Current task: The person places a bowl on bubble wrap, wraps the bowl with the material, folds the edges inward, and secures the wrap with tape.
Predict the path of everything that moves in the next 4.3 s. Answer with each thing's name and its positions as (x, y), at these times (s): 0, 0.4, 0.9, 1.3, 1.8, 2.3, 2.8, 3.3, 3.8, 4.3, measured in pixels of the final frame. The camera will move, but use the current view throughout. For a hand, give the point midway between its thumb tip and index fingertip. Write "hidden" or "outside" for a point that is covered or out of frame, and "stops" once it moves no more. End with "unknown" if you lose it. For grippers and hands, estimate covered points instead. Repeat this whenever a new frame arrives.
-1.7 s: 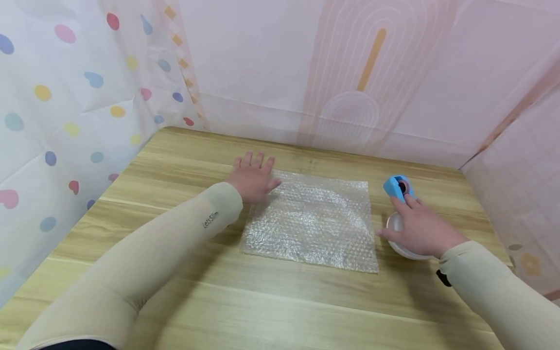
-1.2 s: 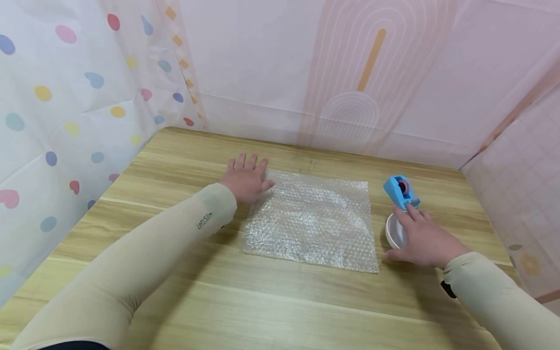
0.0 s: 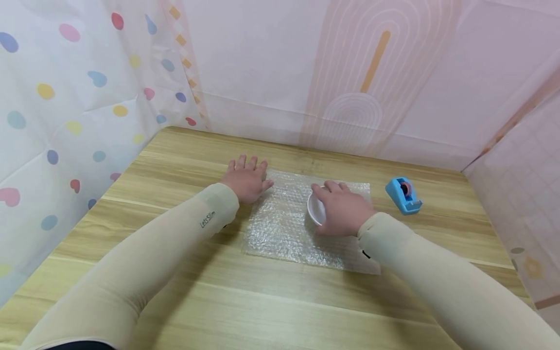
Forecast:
small white bowl: (326, 209) (312, 211) (312, 211) (314, 210) (313, 210) (312, 210) (312, 210) (314, 211) (318, 212) (320, 212)
right hand: (301, 206) (287, 212) (289, 210) (300, 209) (301, 208) (300, 208) (299, 209) (303, 206) (311, 209) (310, 210)

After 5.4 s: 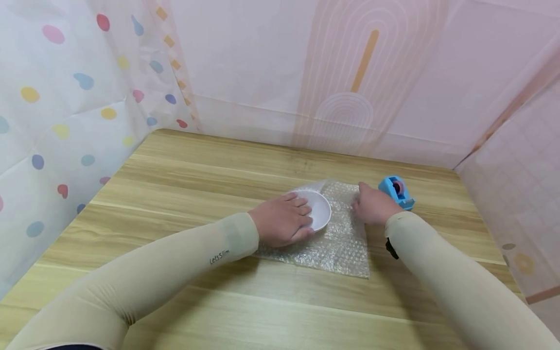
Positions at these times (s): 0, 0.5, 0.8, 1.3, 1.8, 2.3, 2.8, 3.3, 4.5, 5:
left hand: (298, 226) (301, 226) (301, 227) (302, 226) (304, 223) (305, 219) (304, 220) (304, 221) (296, 224) (300, 215)
right hand: (342, 193) (343, 201) (341, 200) (340, 191) (343, 189) (344, 189) (333, 189) (323, 193) (305, 211) (304, 213)

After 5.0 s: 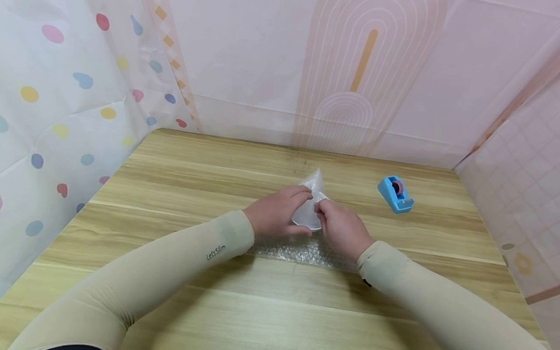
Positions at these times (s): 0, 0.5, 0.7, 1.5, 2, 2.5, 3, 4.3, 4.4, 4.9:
small white bowl: (309, 211) (310, 211) (310, 210) (312, 211) (312, 210) (314, 206) (313, 201) (312, 198) (312, 198) hidden
clear bubble wrap sheet: (309, 226) (309, 226) (310, 225) (311, 225) (312, 224) (315, 221) (316, 217) (316, 213) stops
right hand: (302, 213) (303, 213) (308, 210) (308, 219) (313, 215) (325, 205) (332, 207) (347, 219) stops

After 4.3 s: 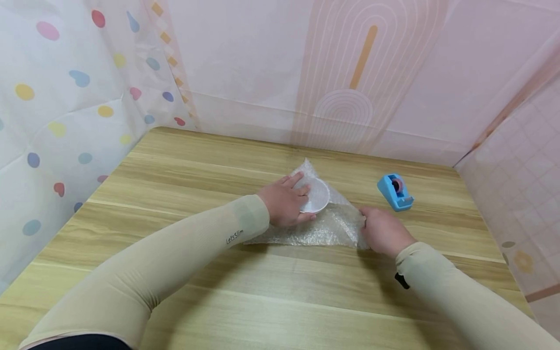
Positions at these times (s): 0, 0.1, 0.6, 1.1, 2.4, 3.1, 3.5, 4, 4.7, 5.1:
clear bubble wrap sheet: (315, 212) (315, 212) (315, 211) (315, 211) (306, 208) (304, 207) (304, 208) (297, 210) stops
right hand: (346, 218) (347, 217) (347, 214) (343, 208) (322, 183) (310, 188) (306, 207) (306, 206) (301, 206) (296, 208)

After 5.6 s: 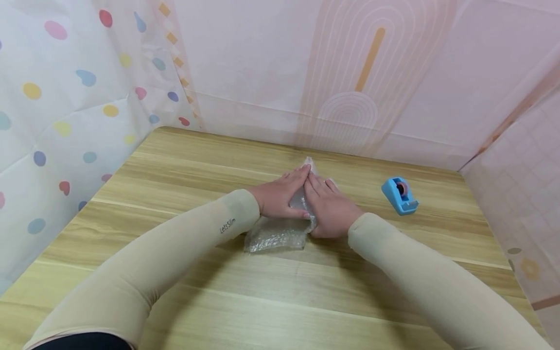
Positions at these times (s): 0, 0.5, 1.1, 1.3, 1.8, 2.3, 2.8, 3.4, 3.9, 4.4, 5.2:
clear bubble wrap sheet: (296, 214) (297, 214) (297, 215) (296, 210) (295, 205) (294, 202) (293, 201) (294, 199) stops
left hand: (297, 190) (299, 190) (298, 189) (294, 188) (286, 192) (277, 192) (241, 202) (240, 200) (236, 196) (240, 193) (251, 189)
right hand: (294, 204) (296, 202) (292, 202) (290, 202) (288, 201) (285, 199) (283, 198) unknown

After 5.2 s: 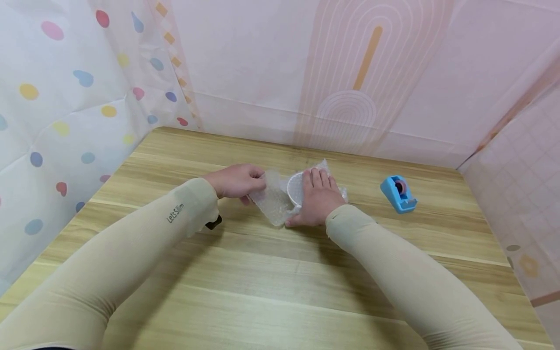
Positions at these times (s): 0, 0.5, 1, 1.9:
left hand: (249, 189) (261, 183) (272, 179) (281, 191)

